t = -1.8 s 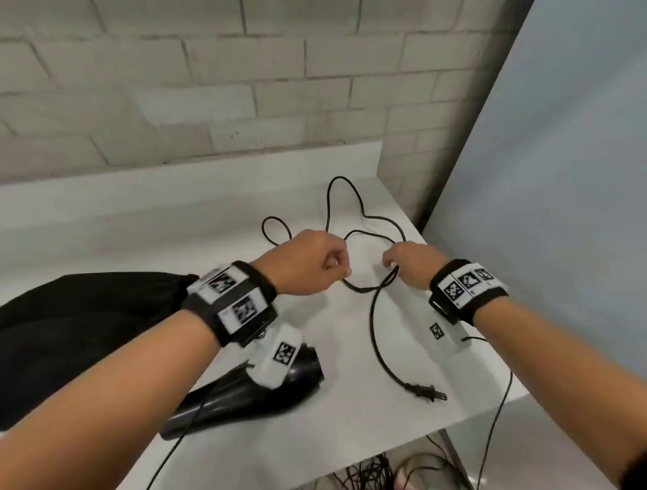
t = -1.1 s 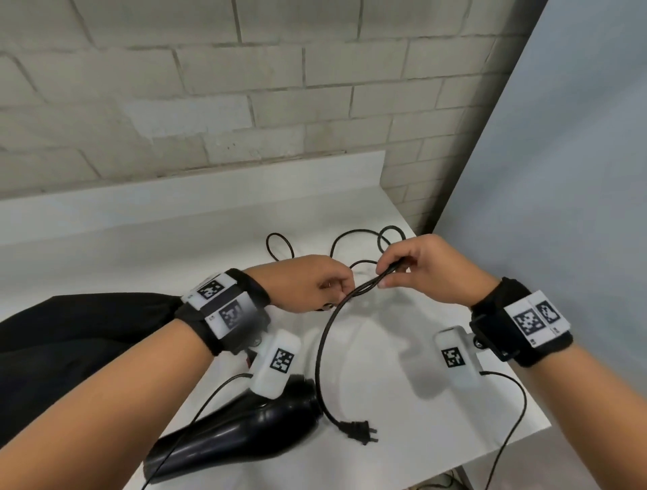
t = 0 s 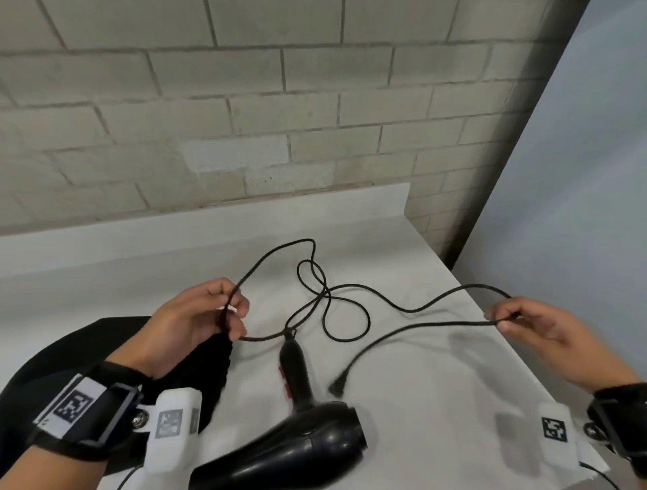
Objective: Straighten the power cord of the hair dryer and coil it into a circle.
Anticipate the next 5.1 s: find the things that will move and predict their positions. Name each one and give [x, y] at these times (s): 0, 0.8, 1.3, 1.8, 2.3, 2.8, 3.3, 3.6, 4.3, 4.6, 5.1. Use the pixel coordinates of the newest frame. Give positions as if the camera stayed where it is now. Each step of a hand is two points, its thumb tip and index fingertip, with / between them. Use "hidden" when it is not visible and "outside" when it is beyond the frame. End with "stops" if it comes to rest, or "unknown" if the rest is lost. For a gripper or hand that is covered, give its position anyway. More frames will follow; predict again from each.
black hair dryer: [303, 443] [303, 443] [303, 443] [303, 443] [303, 443] [303, 443] [285, 432] [272, 435] [233, 467] [212, 448] [216, 447]
black power cord: [334, 295] [328, 297] [352, 330] [362, 326] [331, 325] [372, 305] [300, 319] [275, 270] [225, 274] [218, 308] [242, 378]
left hand: [231, 296]/[236, 309] [293, 300]/[288, 302] [311, 467]/[319, 449] [288, 357]/[290, 353] [306, 318]/[294, 305] [269, 311]/[274, 303] [228, 273]/[239, 284] [241, 285]/[247, 312] [186, 287]/[177, 339] [112, 279]/[111, 302] [150, 263]/[184, 284]
right hand: [500, 322]/[496, 320] [359, 316]/[363, 307] [410, 324]/[409, 320] [435, 340]/[437, 331] [339, 338]/[333, 336] [442, 248]/[445, 248] [378, 289]/[374, 274] [278, 249]/[287, 177] [215, 247]/[237, 272] [267, 336]/[269, 338] [269, 380]/[295, 395]

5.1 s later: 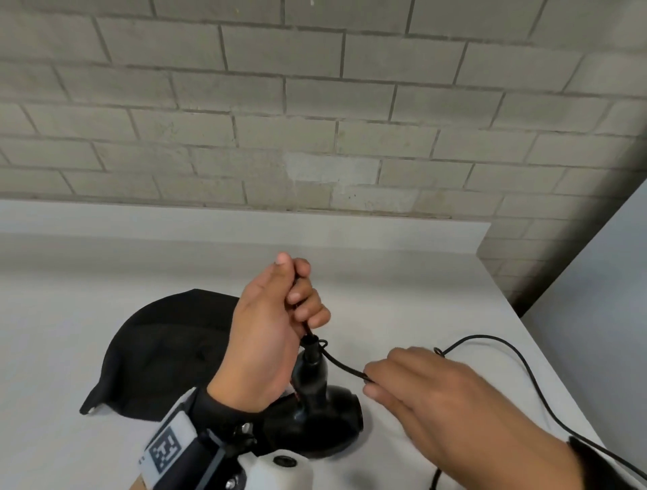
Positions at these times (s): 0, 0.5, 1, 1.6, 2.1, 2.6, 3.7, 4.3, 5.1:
black hair dryer: [313, 419] [322, 429] [330, 436] [319, 430] [322, 434] [307, 421] [327, 418] [331, 411] [336, 400]
black power cord: [344, 367] [353, 342] [361, 308] [362, 297] [331, 297] [304, 300] [366, 291] [369, 291] [351, 275]
left hand: [285, 252]/[308, 275] [345, 282]/[368, 315] [355, 306]/[381, 345] [346, 296]/[364, 346] [313, 298]/[349, 324] [255, 269]/[292, 292] [357, 281]/[368, 315] [357, 285]/[359, 327] [342, 274]/[357, 311]
right hand: [371, 374]/[379, 396] [380, 337]/[372, 339] [366, 296]/[359, 309] [373, 281]/[377, 298] [347, 311]/[324, 284] [372, 386]/[357, 367] [349, 320]/[381, 288] [373, 279]/[358, 293] [361, 276]/[340, 265]

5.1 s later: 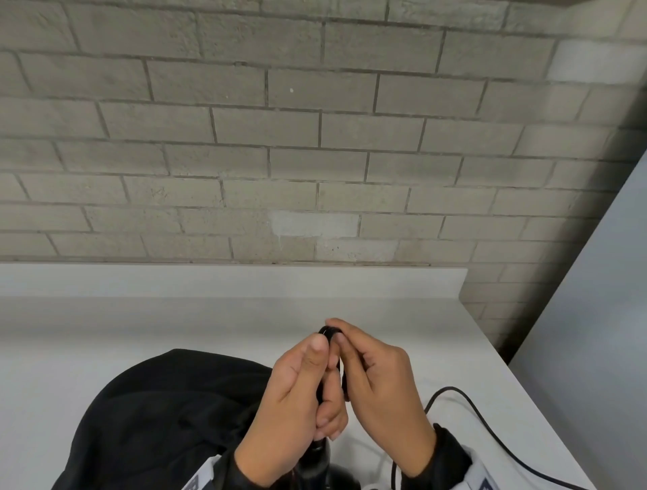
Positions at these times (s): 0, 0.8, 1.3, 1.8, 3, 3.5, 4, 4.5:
black hair dryer: [321, 475] [304, 474] [311, 481] outside outside outside outside outside
black power cord: [332, 338] [296, 339] [299, 342] [341, 357] [348, 375] [358, 385] [328, 366] [318, 357]
left hand: [322, 340]/[338, 375] [264, 329]/[289, 357] [285, 327]/[303, 356] [341, 363]/[355, 379] [338, 373]/[348, 412] [350, 387]/[345, 425] [305, 359]/[314, 397] [291, 342]/[307, 380]
right hand: [341, 339]/[321, 327] [379, 426]/[374, 431] [374, 449]/[383, 481] [363, 361]/[356, 362] [351, 373]/[342, 379] [360, 375]/[366, 400] [366, 440]/[360, 425] [406, 459]/[405, 441]

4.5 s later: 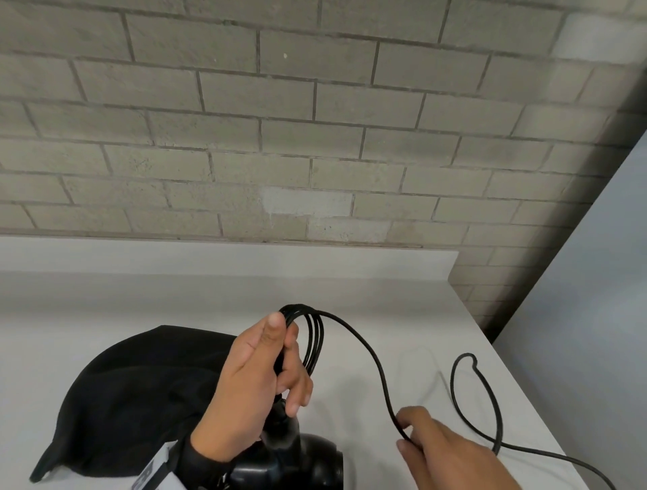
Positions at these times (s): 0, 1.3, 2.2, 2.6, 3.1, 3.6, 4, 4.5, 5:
black hair dryer: [293, 462] [296, 472] [314, 474] [317, 475] [317, 472] [319, 477] [320, 482] [317, 476] [311, 477]
black power cord: [308, 333] [355, 380] [353, 378] [356, 377] [347, 363] [346, 364] [354, 365] [352, 355] [359, 364]
left hand: [281, 317]/[297, 355] [351, 361]/[332, 398] [348, 372]/[340, 389] [351, 356]/[354, 380] [333, 338]/[331, 374] [332, 342]/[329, 368] [364, 361]/[346, 365] [343, 344]/[339, 359] [356, 342]/[339, 370]
right hand: [393, 431]/[393, 415] [354, 374]/[350, 376] [360, 386]/[360, 393] [359, 384]/[357, 382] [348, 380]/[341, 365] [350, 373]/[341, 383] [363, 358]/[357, 376] [340, 398]/[336, 391] [369, 419]/[360, 350]

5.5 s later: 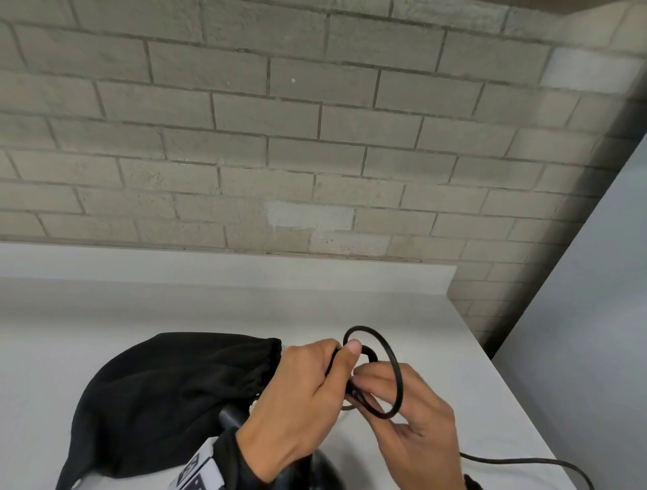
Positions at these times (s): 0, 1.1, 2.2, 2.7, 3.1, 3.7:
black hair dryer: [311, 473] [312, 470] [302, 459] [307, 463] [301, 460] [303, 457]
black power cord: [366, 371] [355, 374] [337, 366] [342, 367] [331, 368] [330, 359]
left hand: [362, 342]/[335, 384] [359, 351]/[324, 383] [334, 325]/[295, 365] [341, 325]/[300, 361] [327, 321]/[287, 358] [322, 309]/[287, 348]
right hand: [348, 396]/[353, 379] [503, 263]/[468, 249] [384, 437]/[380, 424] [408, 477]/[409, 400] [378, 405]/[379, 422] [544, 473]/[519, 454]

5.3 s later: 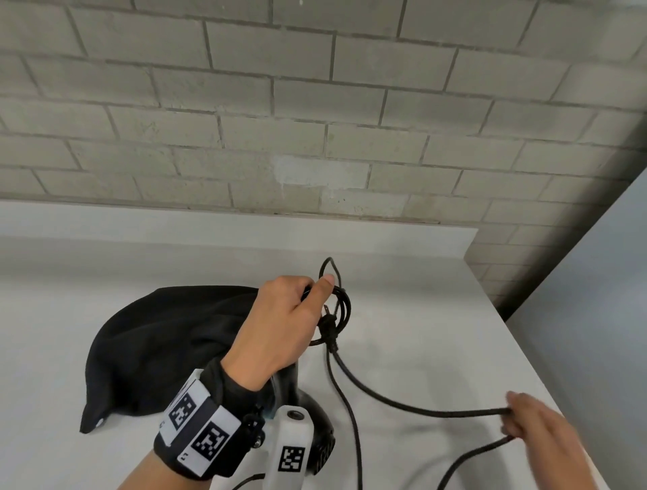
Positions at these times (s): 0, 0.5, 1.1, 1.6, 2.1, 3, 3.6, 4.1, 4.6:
black hair dryer: [311, 422] [315, 426] [308, 423] [295, 419] [302, 418] [305, 416] [309, 417] [300, 414] [297, 411]
black power cord: [336, 318] [335, 316] [334, 326] [320, 322] [329, 319] [335, 326] [337, 322] [354, 326] [341, 318]
left hand: [332, 273]/[295, 313] [331, 274]/[295, 315] [325, 283]/[295, 324] [302, 287]/[303, 319] [312, 278]/[308, 314] [320, 280]/[316, 318] [326, 277]/[321, 311] [344, 280]/[335, 318] [328, 277]/[322, 312]
right hand: [505, 399]/[510, 424] [333, 415]/[323, 408] [376, 317]/[368, 293] [318, 309]/[295, 301] [320, 342]/[319, 311] [355, 306]/[352, 336] [389, 370]/[369, 369] [344, 391]/[379, 359] [376, 341]/[389, 306]

